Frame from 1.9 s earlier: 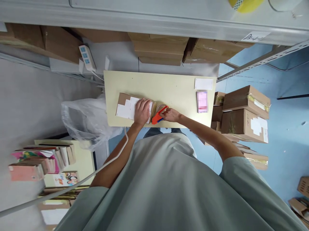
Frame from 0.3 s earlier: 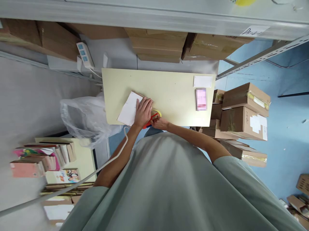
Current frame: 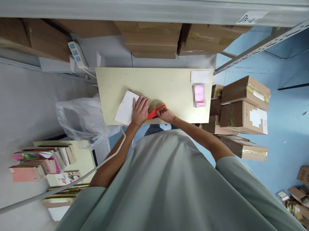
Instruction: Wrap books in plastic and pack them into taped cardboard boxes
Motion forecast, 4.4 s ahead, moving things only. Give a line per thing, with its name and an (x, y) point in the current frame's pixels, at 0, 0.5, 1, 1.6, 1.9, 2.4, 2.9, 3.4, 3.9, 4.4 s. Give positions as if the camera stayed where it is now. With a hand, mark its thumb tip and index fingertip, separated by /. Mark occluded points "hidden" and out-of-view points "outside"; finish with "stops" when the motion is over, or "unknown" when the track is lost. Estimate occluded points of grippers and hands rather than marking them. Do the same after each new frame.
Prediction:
small cardboard box with white labels: (131, 109) (131, 110) (133, 107) (136, 107) (136, 107) (137, 106) (136, 107) (135, 109) (130, 109) (131, 110)
orange and blue tape dispenser: (156, 110) (163, 95) (165, 96) (161, 117) (175, 102) (172, 98) (166, 98) (167, 97) (163, 97) (158, 96)
left hand: (148, 107)/(150, 99) (149, 108)/(152, 100) (146, 93)/(131, 86) (155, 115)/(157, 106) (156, 115)/(157, 106) (156, 113)/(157, 106) (156, 113)/(157, 105) (154, 112)/(155, 104) (151, 111)/(152, 101) (152, 114)/(155, 104)
right hand: (161, 113)/(159, 112) (166, 99)/(164, 95) (168, 100)/(166, 97) (164, 120)/(162, 119) (180, 105)/(177, 101) (173, 103)/(173, 97) (166, 102)/(166, 95) (167, 102)/(165, 100) unknown

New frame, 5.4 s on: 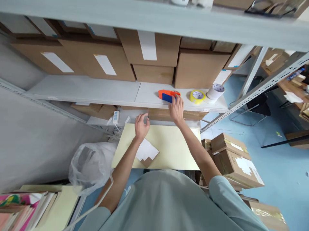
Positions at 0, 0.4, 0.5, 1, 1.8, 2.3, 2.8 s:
small cardboard box with white labels: (146, 153) (146, 152) (147, 152) (167, 145) (169, 149) stops
left hand: (147, 118)/(148, 114) (145, 134)/(141, 134) (147, 135)/(143, 136) (157, 143)/(156, 143) (165, 149)/(159, 151) (158, 147)/(158, 152) (158, 149)/(160, 149)
right hand: (171, 105)/(172, 98) (161, 148)/(159, 149) (162, 151)/(158, 152) (183, 147)/(182, 146) (178, 148)/(182, 148) unknown

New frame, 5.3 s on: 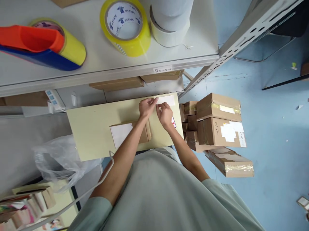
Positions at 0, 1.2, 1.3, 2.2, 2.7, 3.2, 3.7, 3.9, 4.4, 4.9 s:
white adhesive label: (165, 101) (149, 103) (149, 104) (132, 118) (144, 139) (143, 141) (137, 143) (137, 143) (128, 152) (128, 156)
right hand: (157, 105)/(156, 106) (155, 97)/(157, 103) (155, 97)/(157, 103) (148, 96)/(152, 103) (150, 134)/(157, 136) (151, 140)/(162, 144) (145, 140)/(156, 141) (145, 139)/(154, 140) (133, 159)/(137, 157) (131, 166)/(135, 165)

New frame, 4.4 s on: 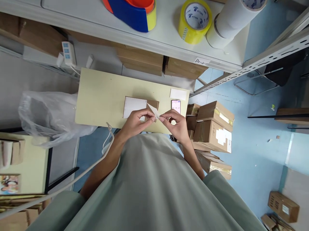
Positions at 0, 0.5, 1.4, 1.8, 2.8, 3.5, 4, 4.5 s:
white adhesive label: (154, 112) (152, 116) (85, 115) (57, 113) (57, 121) (128, 116) (134, 113) (136, 114)
left hand: (156, 118)/(154, 122) (151, 124)/(151, 127) (81, 111)/(97, 109) (52, 114)/(73, 115) (33, 80)/(29, 70) (120, 118)/(119, 117) (123, 112)/(122, 112) (124, 112)/(124, 112)
right hand: (160, 117)/(159, 119) (153, 124)/(154, 125) (73, 116)/(88, 121) (42, 119)/(59, 124) (55, 124)/(75, 126) (119, 123)/(120, 126) (144, 115)/(145, 117) (147, 115)/(148, 120)

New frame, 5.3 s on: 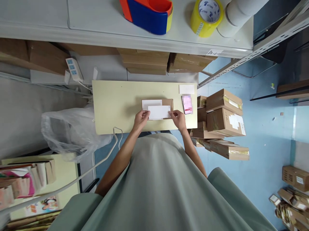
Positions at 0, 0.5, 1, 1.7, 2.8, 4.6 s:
right hand: (169, 111)/(171, 115) (168, 110)/(168, 113) (168, 110)/(168, 113) (166, 108)/(167, 109) (152, 109)/(154, 110) (166, 104)/(167, 110)

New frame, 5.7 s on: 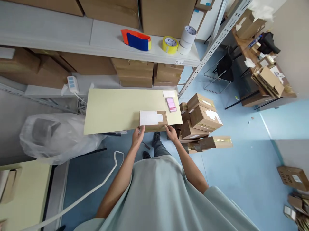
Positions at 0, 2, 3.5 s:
small cardboard box with white labels: (153, 120) (239, 134) (224, 158)
white adhesive label: (154, 118) (245, 133) (226, 154)
left hand: (145, 126)/(145, 127) (222, 144)/(218, 138) (128, 177)/(127, 170)
right hand: (165, 125)/(165, 127) (239, 137)/(233, 135) (152, 156)/(152, 151)

